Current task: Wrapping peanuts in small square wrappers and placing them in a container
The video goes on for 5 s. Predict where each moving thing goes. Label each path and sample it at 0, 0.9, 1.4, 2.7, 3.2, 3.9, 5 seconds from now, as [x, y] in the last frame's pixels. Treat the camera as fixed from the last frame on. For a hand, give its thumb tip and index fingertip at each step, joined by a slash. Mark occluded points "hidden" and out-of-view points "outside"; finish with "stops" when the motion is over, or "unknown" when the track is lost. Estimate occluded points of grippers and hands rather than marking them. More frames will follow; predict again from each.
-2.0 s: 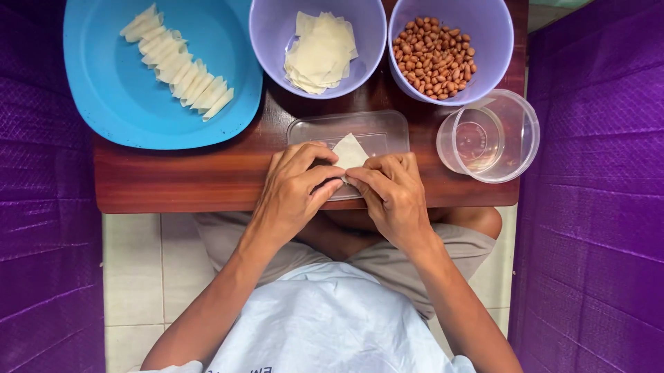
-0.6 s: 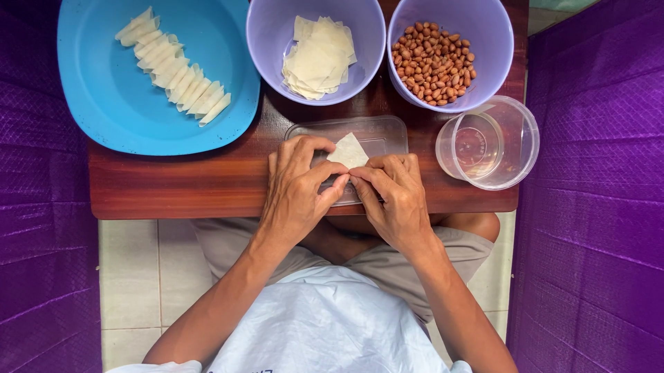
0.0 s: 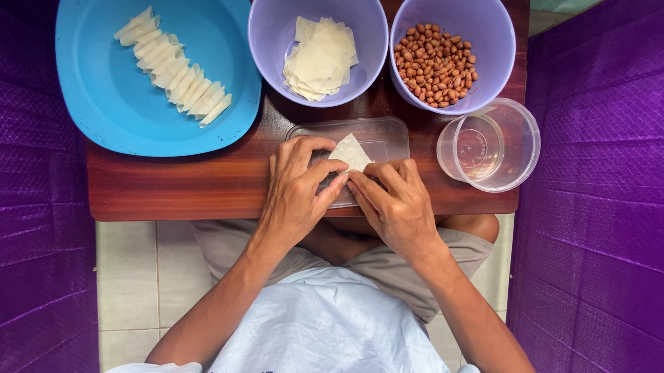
small white pastry wrapper: [350, 155] [346, 156] [348, 155] [352, 149] [352, 147] [348, 165] [351, 186]
left hand: [345, 177]/[345, 171] [344, 178]/[341, 175] [342, 176]/[343, 170] [343, 167]/[346, 160] [343, 164]/[349, 150] [315, 163]/[327, 152] [358, 194]/[354, 187]
right hand: [356, 181]/[352, 175] [356, 179]/[354, 177] [355, 174]/[352, 170] [358, 161]/[356, 161] [357, 156]/[355, 156] [359, 168]/[352, 168] [371, 188]/[361, 178]

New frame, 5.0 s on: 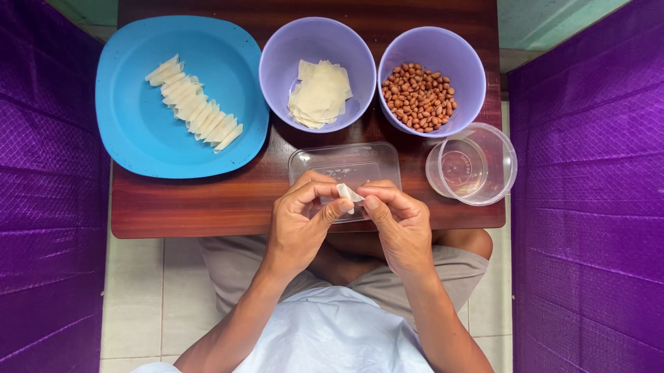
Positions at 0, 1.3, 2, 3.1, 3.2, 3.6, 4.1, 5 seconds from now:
small white pastry wrapper: [348, 196] [351, 197] [349, 201] [351, 202] [351, 202] [345, 204] [329, 220] [210, 183]
left hand: [354, 201]/[350, 196] [362, 208]/[354, 198] [359, 212]/[351, 202] [361, 212]/[357, 201] [359, 212]/[355, 201] [359, 212]/[350, 203] [347, 240]/[335, 210] [177, 188]/[176, 188]
right hand: [366, 198]/[357, 190] [361, 204]/[359, 199] [356, 206]/[355, 198] [359, 202]/[360, 191] [358, 206]/[360, 199] [359, 212]/[352, 205] [330, 224]/[327, 227] [212, 187]/[211, 181]

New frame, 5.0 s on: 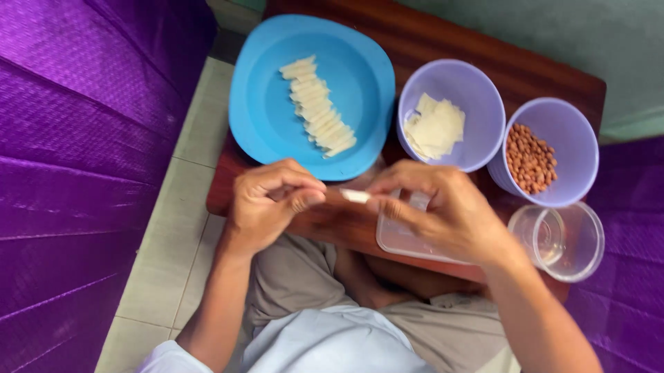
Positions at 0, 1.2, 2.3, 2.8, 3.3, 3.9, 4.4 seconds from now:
small white pastry wrapper: [355, 196] [296, 68] stops
small white pastry wrapper: hidden hidden hidden [422, 125] [469, 127] [456, 227] [446, 247]
left hand: [328, 194]/[324, 193] [288, 61]/[281, 62] [456, 94]/[461, 87] [455, 89]/[463, 83] [480, 112]/[486, 93] [481, 241]/[478, 226] [446, 248]/[442, 253]
right hand: [371, 204]/[364, 197] [303, 63]/[305, 62] [451, 136]/[451, 129] [439, 135]/[443, 123] [490, 145]/[500, 106] [482, 237]/[495, 212] [475, 254]/[486, 232]

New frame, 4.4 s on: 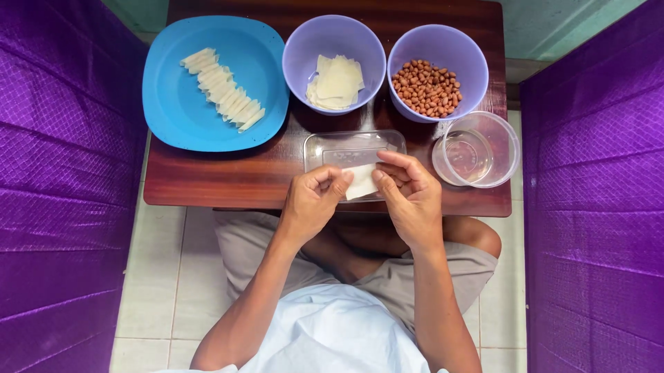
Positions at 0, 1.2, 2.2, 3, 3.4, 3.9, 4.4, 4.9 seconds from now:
small white pastry wrapper: [361, 180] [349, 163] [353, 164] [351, 170] stops
left hand: [350, 176]/[351, 183] [346, 168]/[349, 161] [343, 164]/[346, 158] [390, 81]/[398, 71] [411, 67]/[422, 62] [400, 60]/[425, 57] [399, 62]/[425, 49] [372, 135]/[376, 124]
right hand: [376, 174]/[380, 152] [366, 163]/[359, 158] [349, 194]/[351, 168] [432, 100]/[420, 77] [421, 82]/[417, 74] [451, 84]/[450, 87] [441, 90]/[442, 97] [385, 154]/[372, 145]

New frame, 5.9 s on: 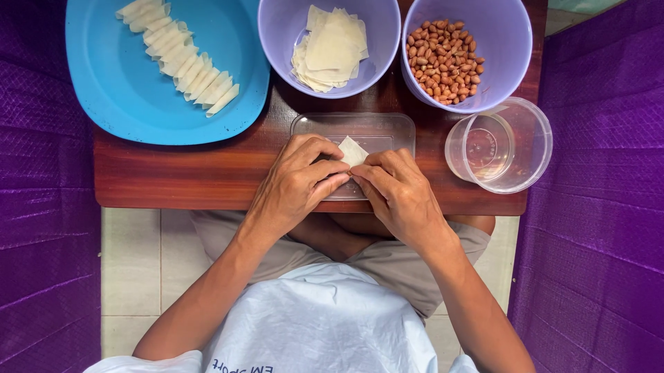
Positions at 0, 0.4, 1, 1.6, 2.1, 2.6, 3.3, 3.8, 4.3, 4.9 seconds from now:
left hand: [345, 177]/[347, 172] [346, 178]/[346, 173] [344, 175]/[347, 173] [343, 177]/[345, 168] [343, 173]/[345, 168] [345, 172]/[345, 169] [343, 166]/[343, 165] [343, 164]/[345, 158] [344, 160]/[344, 156] [328, 153]/[331, 145]
right hand: [361, 174]/[356, 174] [359, 173]/[355, 173] [360, 183]/[352, 179] [357, 174]/[354, 174] [356, 170]/[354, 170] [359, 173]/[353, 173] [355, 167]/[355, 167] [355, 160]/[354, 164] [359, 158]/[354, 161] [355, 155]/[352, 156]

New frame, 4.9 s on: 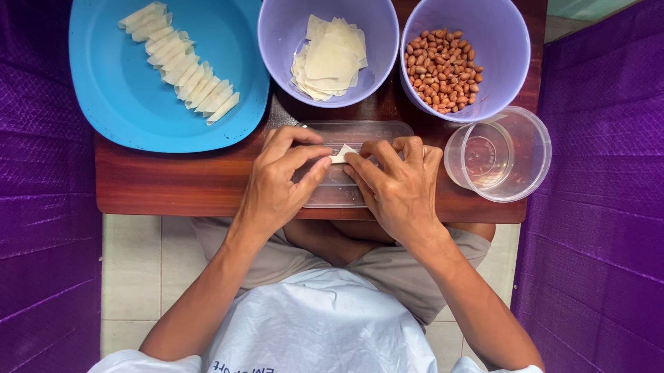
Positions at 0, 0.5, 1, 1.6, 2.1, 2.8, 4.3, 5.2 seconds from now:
small white pastry wrapper: [342, 156] [362, 192] [347, 188] [349, 193] [348, 201] [348, 203] [255, 229] [116, 16]
left hand: [327, 159]/[331, 152] [353, 202]/[358, 182] [350, 196]/[350, 183] [358, 204]/[350, 194] [359, 217]/[350, 202] [363, 221]/[348, 205] [246, 230]/[246, 223] [107, 19]/[103, 16]
right hand: [354, 161]/[351, 162] [361, 191]/[356, 203] [365, 183]/[350, 185] [376, 187]/[359, 187] [360, 198]/[354, 194] [359, 208]/[359, 207] [266, 229]/[267, 214] [129, 9]/outside

